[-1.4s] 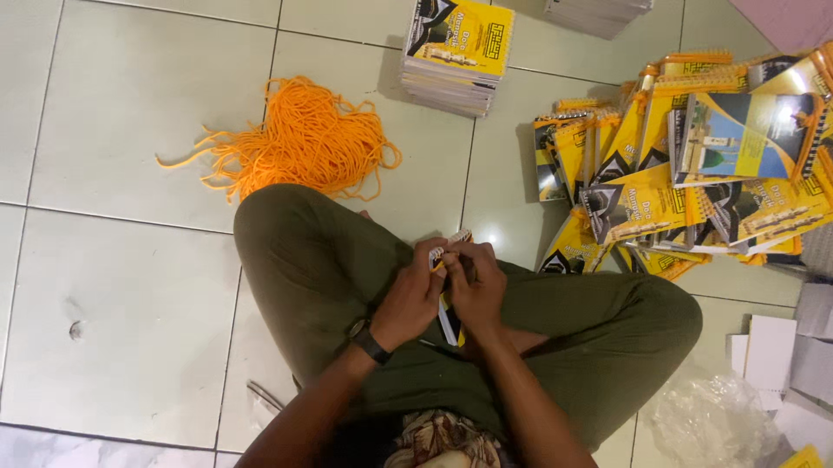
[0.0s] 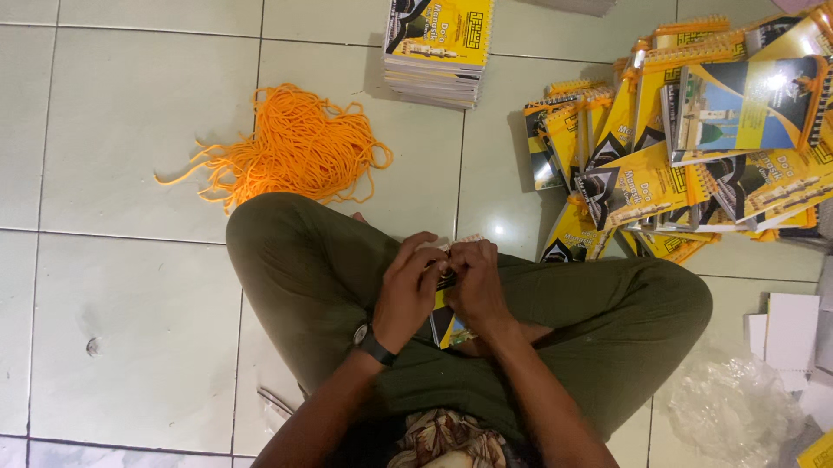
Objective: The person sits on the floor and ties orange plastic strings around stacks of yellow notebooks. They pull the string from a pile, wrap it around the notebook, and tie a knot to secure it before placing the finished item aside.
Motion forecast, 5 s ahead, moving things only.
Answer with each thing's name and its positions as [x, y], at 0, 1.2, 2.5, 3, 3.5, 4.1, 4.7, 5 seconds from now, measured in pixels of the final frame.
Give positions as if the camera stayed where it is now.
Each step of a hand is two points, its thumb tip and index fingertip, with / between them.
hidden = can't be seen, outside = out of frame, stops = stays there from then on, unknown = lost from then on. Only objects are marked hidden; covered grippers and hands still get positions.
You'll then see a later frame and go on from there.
small spiral notebook: [450, 309] [500, 191] [521, 180] stops
small spiral notebook: [439, 26] [439, 26] [439, 26] [439, 26] [439, 26] [439, 55] [491, 117] [490, 124]
orange string: hidden hidden [475, 284] [452, 266] [466, 231] [469, 228] [477, 225] [475, 222]
left hand: [435, 260]/[446, 255] [346, 184]/[347, 188] [325, 364]/[321, 376] [425, 266]/[437, 258] [442, 222]/[447, 222] [423, 81]/[441, 56] [453, 131]/[459, 112] [463, 135]/[466, 108]
right hand: [451, 272]/[450, 258] [509, 216]/[513, 193] [603, 198]/[607, 177] [451, 275]/[436, 259] [474, 241]/[463, 230] [518, 202]/[510, 199] [556, 191]/[553, 182] [549, 190]/[541, 184]

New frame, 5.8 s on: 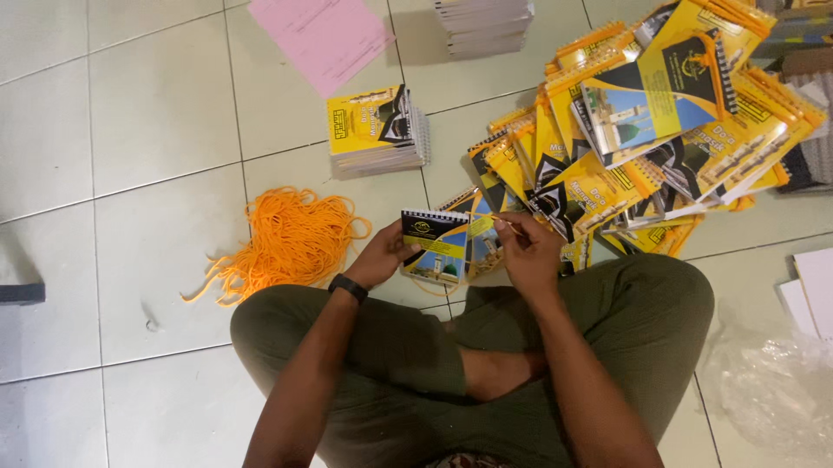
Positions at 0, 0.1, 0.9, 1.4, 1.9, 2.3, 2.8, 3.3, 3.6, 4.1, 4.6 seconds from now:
orange string: [469, 260] [467, 260] [458, 237] [461, 235] [460, 231] [460, 231] [457, 236] [453, 238] [454, 237] [453, 237] [469, 240]
left hand: [420, 246]/[424, 218] [420, 244]/[425, 220] [429, 253]/[437, 228] [425, 251]/[436, 226] [424, 248]/[431, 221] [423, 250]/[431, 225] [427, 251]/[439, 234] stops
right hand: [501, 219]/[498, 216] [501, 220]/[500, 217] [469, 246]/[480, 212] [494, 231]/[480, 211] [491, 235]/[477, 212] [490, 234]/[479, 209] [463, 241]/[478, 204] [447, 249]/[469, 203] [449, 247]/[474, 203] [470, 245]/[478, 202] [484, 238]/[498, 204]

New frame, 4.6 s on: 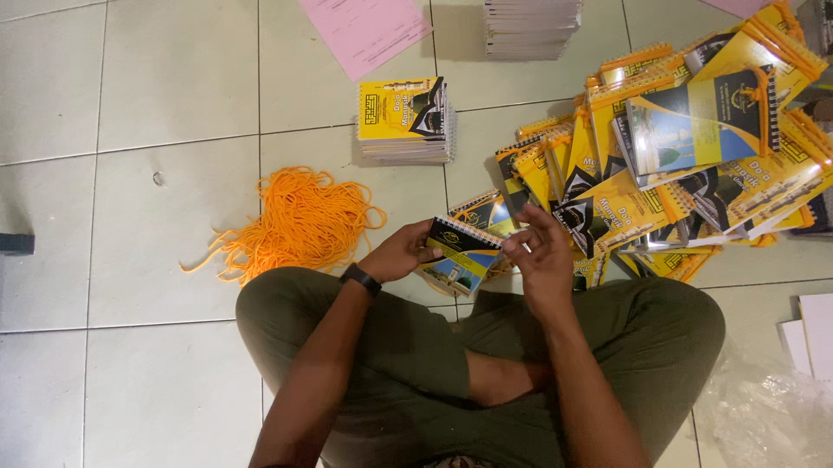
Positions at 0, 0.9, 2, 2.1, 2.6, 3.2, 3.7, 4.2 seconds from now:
small spiral notebook: [459, 255] [459, 256] [420, 271] [418, 260] [415, 243] stops
orange string: [492, 243] [479, 238] [372, 250] [439, 232] [480, 222] [437, 245] [448, 237] [461, 243]
left hand: [445, 249]/[457, 231] [447, 250]/[460, 228] [226, 210]/[247, 197] [224, 211]/[245, 197] [432, 223]/[440, 227] [476, 251]/[484, 251] [461, 238]/[474, 235] [478, 250]/[486, 250]
right hand: [508, 243]/[526, 211] [490, 248]/[505, 211] [528, 256]/[521, 213] [541, 260]/[537, 214] [570, 236]/[562, 232] [484, 272]/[486, 274] [479, 280]/[479, 281] [487, 251]/[486, 244]

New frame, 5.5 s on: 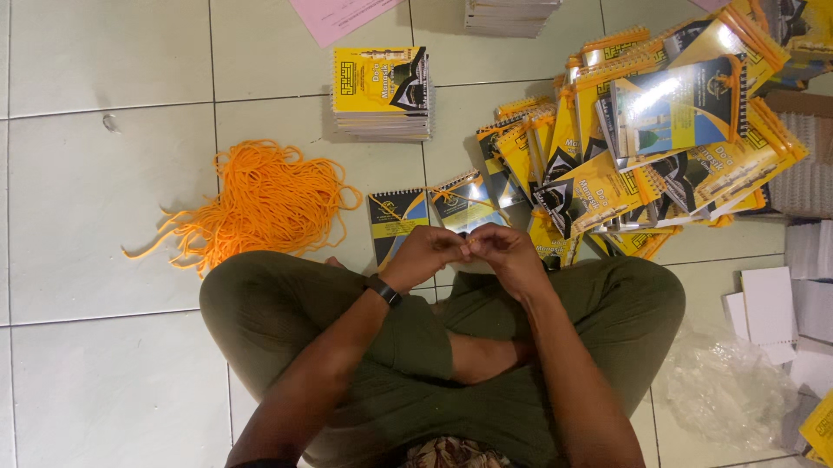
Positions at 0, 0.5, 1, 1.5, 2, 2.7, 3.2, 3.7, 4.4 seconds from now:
orange string: [442, 231] [437, 227] [430, 242] [396, 230] [429, 226] [425, 225] [429, 221] [420, 224] [419, 217]
left hand: [463, 244]/[471, 243] [449, 231]/[459, 232] [440, 258]/[439, 264] [395, 227]/[392, 232] [419, 227]/[427, 212] [417, 221]/[425, 211] [422, 233]/[426, 226] [417, 226]/[412, 223] [405, 233]/[409, 229]
right hand: [467, 242]/[467, 239] [461, 238]/[462, 236] [440, 248]/[439, 255] [404, 226]/[399, 237] [433, 217]/[427, 212] [434, 222]/[426, 222] [434, 223]/[431, 228] [424, 230]/[424, 226] [420, 226]/[422, 221]

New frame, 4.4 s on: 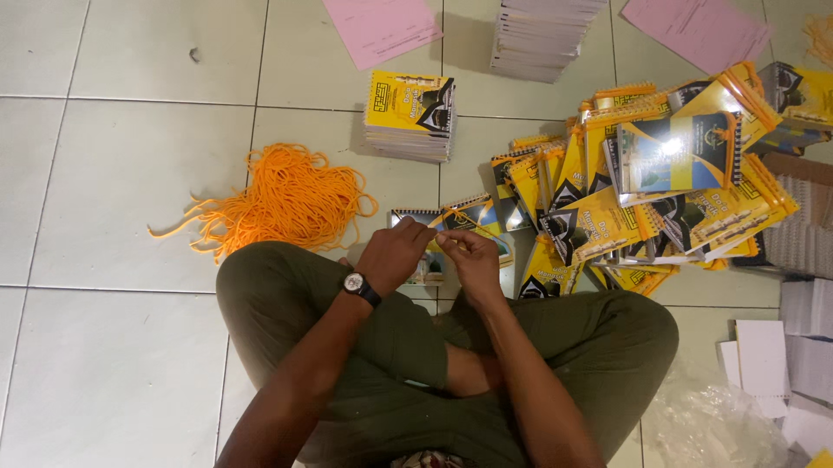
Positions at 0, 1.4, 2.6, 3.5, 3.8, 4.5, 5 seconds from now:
small spiral notebook: [416, 237] [416, 237] [406, 256] [442, 357] [426, 294] [447, 368] [455, 368]
orange string: [437, 226] [441, 239] [546, 254] [495, 307] [499, 263] [463, 296] [460, 302]
left hand: [422, 240]/[426, 236] [442, 262]/[436, 253] [396, 212]/[390, 228] [456, 303]/[462, 310] [412, 239]/[425, 242] [459, 304]/[464, 310] [456, 309]/[470, 291]
right hand: [437, 234]/[439, 230] [447, 237]/[444, 247] [748, 286]/[745, 289] [525, 223]/[515, 225] [604, 267]/[599, 267] [461, 298]/[466, 291] [462, 308]/[466, 302]

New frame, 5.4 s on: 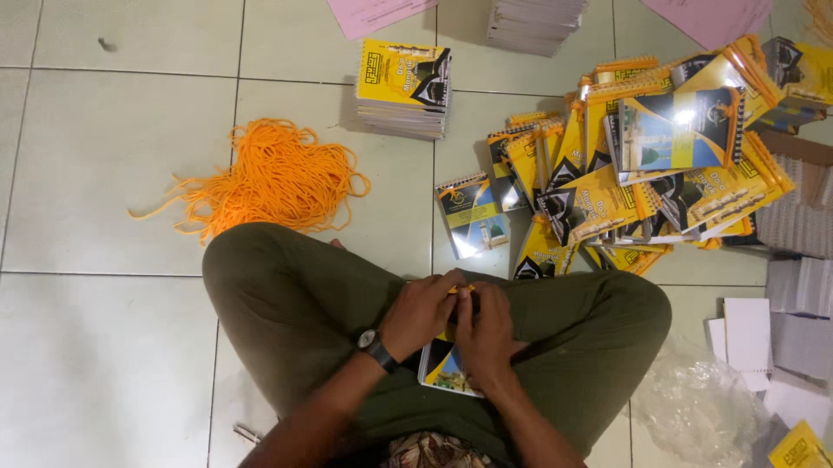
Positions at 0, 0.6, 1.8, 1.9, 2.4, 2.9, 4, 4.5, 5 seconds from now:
small spiral notebook: [452, 351] [452, 348] [453, 341] [453, 338] [450, 338] [456, 299] [482, 230] stops
orange string: [461, 289] [459, 294] [459, 297] [457, 294] [449, 292] [431, 243] [463, 202] stops
orange string: hidden hidden hidden hidden hidden hidden [174, 72] [403, 282] [411, 289]
left hand: [454, 292]/[467, 277] [450, 287]/[454, 291] [460, 287]/[468, 289] [456, 280]/[463, 284] [439, 291]/[445, 275] [415, 232]/[420, 230] [127, 4]/[142, 4] [454, 287]/[457, 281] [456, 300]/[461, 303]
right hand: [464, 291]/[465, 295] [464, 290]/[460, 294] [473, 295]/[469, 298] [468, 293]/[466, 295] [451, 306]/[445, 309] [471, 288]/[470, 267] [506, 236]/[508, 227] [499, 240]/[476, 240] [457, 282]/[457, 262]

